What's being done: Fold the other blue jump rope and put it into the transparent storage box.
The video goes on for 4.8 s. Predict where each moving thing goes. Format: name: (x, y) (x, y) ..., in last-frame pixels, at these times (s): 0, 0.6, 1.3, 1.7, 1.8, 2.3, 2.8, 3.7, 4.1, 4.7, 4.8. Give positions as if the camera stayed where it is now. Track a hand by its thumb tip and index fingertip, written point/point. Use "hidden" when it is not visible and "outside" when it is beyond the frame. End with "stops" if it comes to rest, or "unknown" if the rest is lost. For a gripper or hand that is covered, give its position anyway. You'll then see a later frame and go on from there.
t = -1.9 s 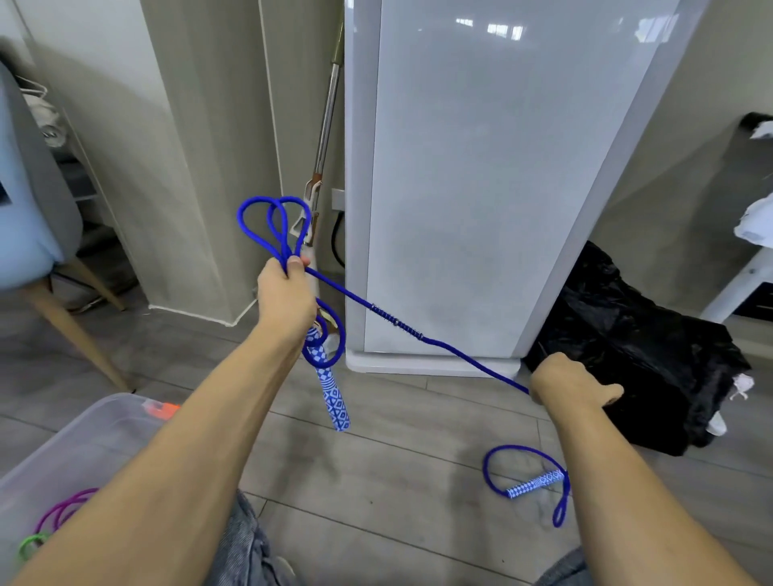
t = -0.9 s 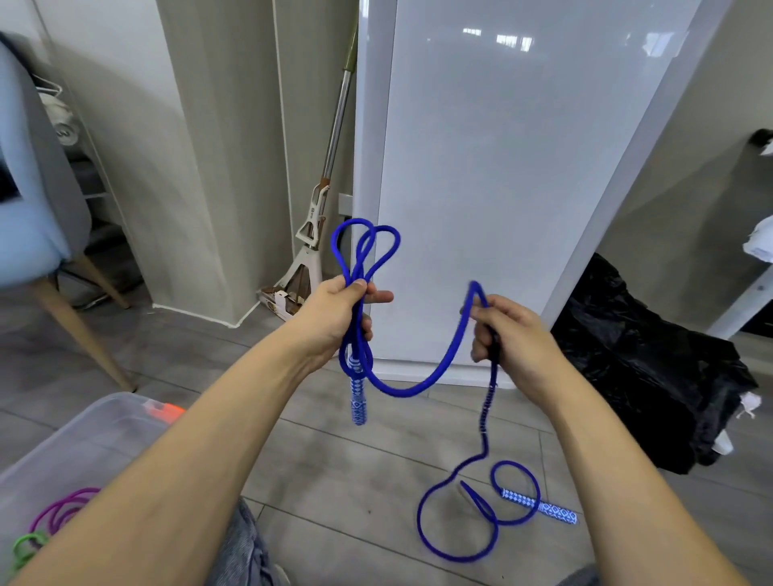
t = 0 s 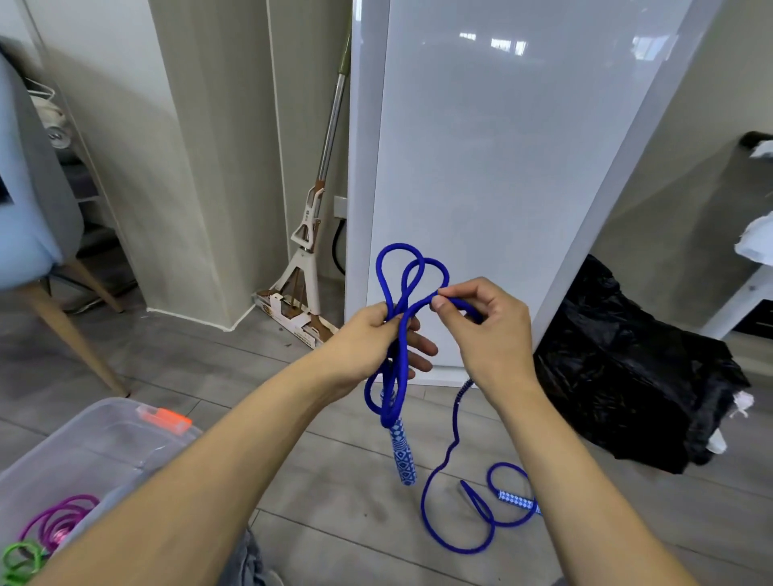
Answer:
blue jump rope with patterned handles: (399, 332) (396, 336) (326, 297) (387, 322) (389, 325) (380, 315) (285, 282) (393, 333) (368, 306) (287, 279) (321, 286)
left hand: (404, 317)/(417, 327) (409, 321)/(429, 331) (330, 281)/(347, 287) (393, 306)/(408, 313) (395, 307)/(410, 313) (371, 295)/(387, 302) (273, 262)/(285, 260) (408, 313)/(419, 335) (374, 285)/(385, 299) (290, 261)/(305, 269) (323, 267)/(338, 276)
right hand: (438, 300)/(441, 299) (438, 308)/(437, 311) (478, 307)/(473, 333) (410, 311)/(405, 337) (406, 313)/(397, 334) (394, 330)/(389, 345) (448, 347)/(460, 374) (427, 311)/(427, 331) (434, 315)/(441, 347) (478, 308)/(487, 343) (476, 294)/(482, 329)

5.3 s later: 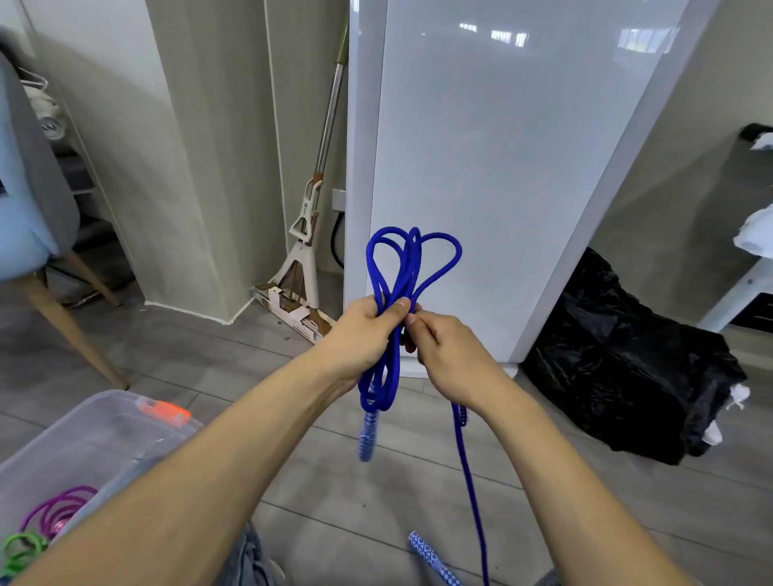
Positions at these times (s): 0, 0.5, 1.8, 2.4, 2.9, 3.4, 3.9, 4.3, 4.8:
blue jump rope with patterned handles: (396, 318) (319, 278) (395, 316) (363, 309) (468, 385) (371, 291) (453, 373) (399, 281) (395, 365)
left hand: (403, 299)/(417, 314) (312, 255)/(327, 261) (408, 306)/(416, 316) (366, 320)/(360, 322) (461, 399)/(468, 398) (364, 295)/(355, 290) (440, 386)/(449, 371) (398, 299)/(390, 288) (393, 373)/(392, 354)
right hand: (408, 312)/(401, 342) (412, 353)/(426, 378) (420, 312)/(416, 332) (443, 324)/(442, 341) (468, 313)/(470, 312) (413, 342)/(401, 353) (452, 298)/(454, 307) (421, 321)/(405, 349) (431, 311)/(433, 320)

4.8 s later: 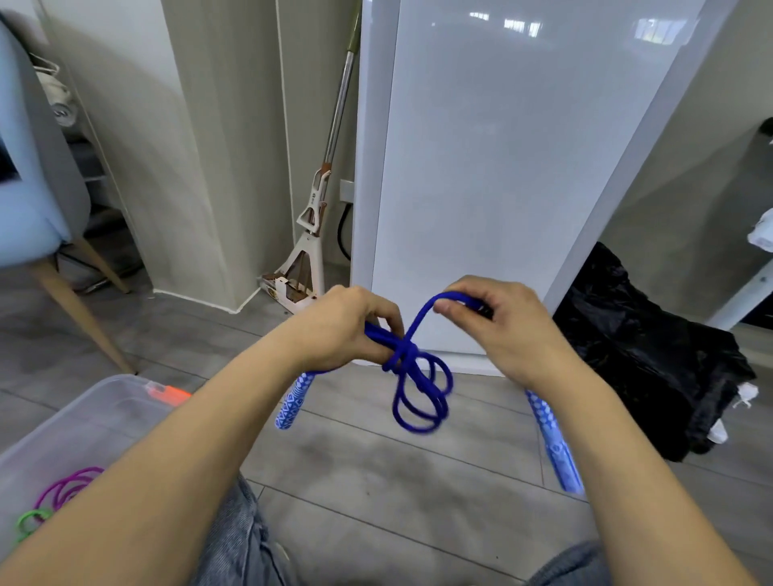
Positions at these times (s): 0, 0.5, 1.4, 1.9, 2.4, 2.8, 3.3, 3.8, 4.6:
blue jump rope with patterned handles: (405, 353) (406, 271) (385, 248) (380, 276) (392, 284) (406, 291) (407, 320) (379, 263) (381, 252)
left hand: (402, 361)/(401, 343) (391, 281)/(394, 276) (378, 263)/(390, 272) (395, 299)/(402, 291) (405, 307)/(415, 301) (407, 315)/(414, 308) (402, 340)/(396, 351) (388, 282)/(399, 287) (389, 266)/(404, 271)
right hand: (442, 300)/(443, 310) (436, 319)/(416, 334) (447, 332)/(441, 345) (418, 299)/(416, 308) (427, 298)/(431, 296) (426, 298)/(427, 315) (483, 296)/(479, 294) (504, 262)/(504, 278) (475, 269)/(465, 295)

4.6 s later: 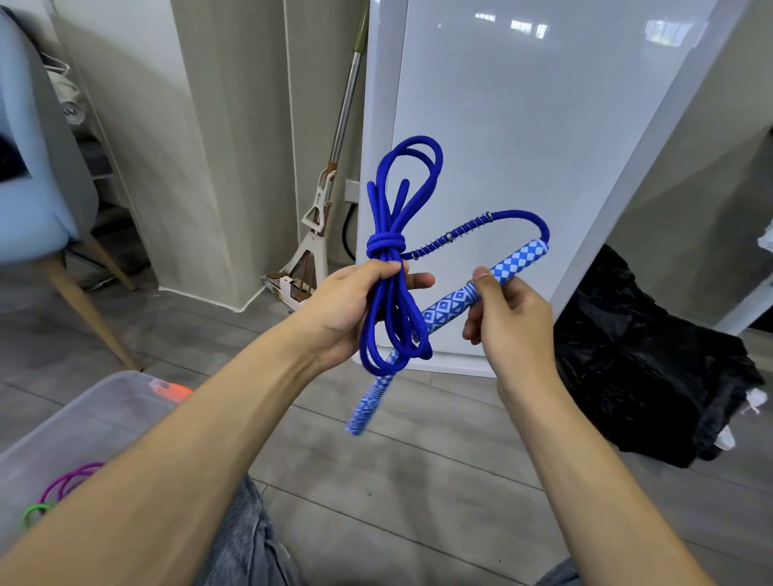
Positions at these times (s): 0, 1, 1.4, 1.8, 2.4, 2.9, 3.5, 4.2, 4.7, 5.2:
blue jump rope with patterned handles: (386, 251) (388, 243) (380, 247) (331, 246) (359, 259) (429, 374) (386, 339) (366, 322) (136, 343) (120, 391)
left hand: (395, 266)/(409, 271) (404, 262)/(411, 277) (394, 264)/(395, 273) (348, 249)/(350, 253) (370, 256)/(377, 261) (404, 361)/(398, 289) (404, 350)/(406, 339) (356, 245)/(360, 249) (110, 303)/(110, 307) (77, 446)/(84, 434)
right hand: (481, 270)/(470, 295) (427, 303)/(430, 318) (390, 338)/(386, 340) (434, 439)/(418, 416) (401, 324)/(397, 335) (439, 327)/(442, 340) (472, 309)/(470, 320) (366, 280)/(357, 275) (142, 361)/(142, 327) (115, 396)/(121, 378)

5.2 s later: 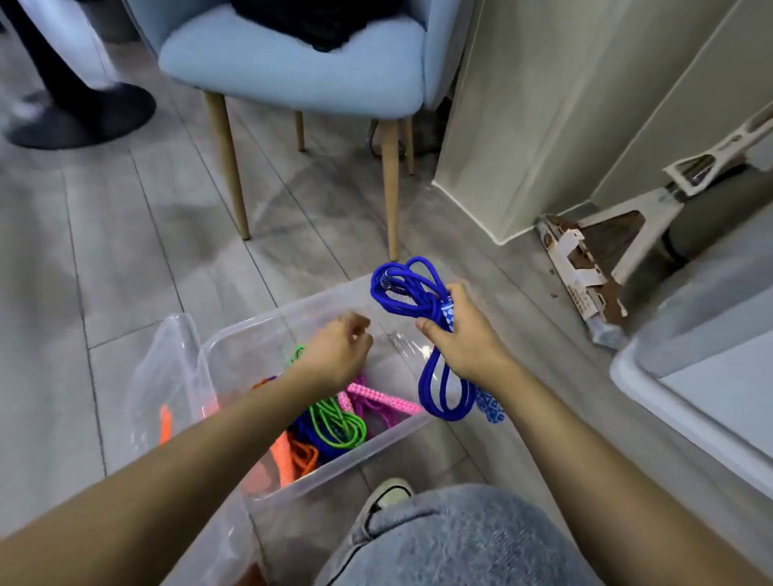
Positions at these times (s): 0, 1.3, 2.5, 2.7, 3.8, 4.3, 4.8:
blue jump rope with patterned handles: (437, 326) (389, 358) (398, 373) (398, 373) (616, 471) (714, 565) outside
transparent storage box with orange latches: (326, 393) (326, 393) (326, 393) (326, 393) (644, 481) outside outside
transparent lid with orange handle: (167, 405) (167, 405) (302, 370) (340, 365) (609, 434) (734, 515) outside
left hand: (365, 343)/(369, 328) (337, 403)/(348, 374) (323, 464)/(362, 426) (344, 455)/(378, 429) (457, 397)/(447, 360) (527, 400)/(519, 396) (641, 459)/(608, 438)
right hand: (417, 317)/(430, 300) (412, 364)/(401, 339) (464, 377)/(471, 368) (488, 359)/(485, 359) (700, 536)/(702, 533) outside outside

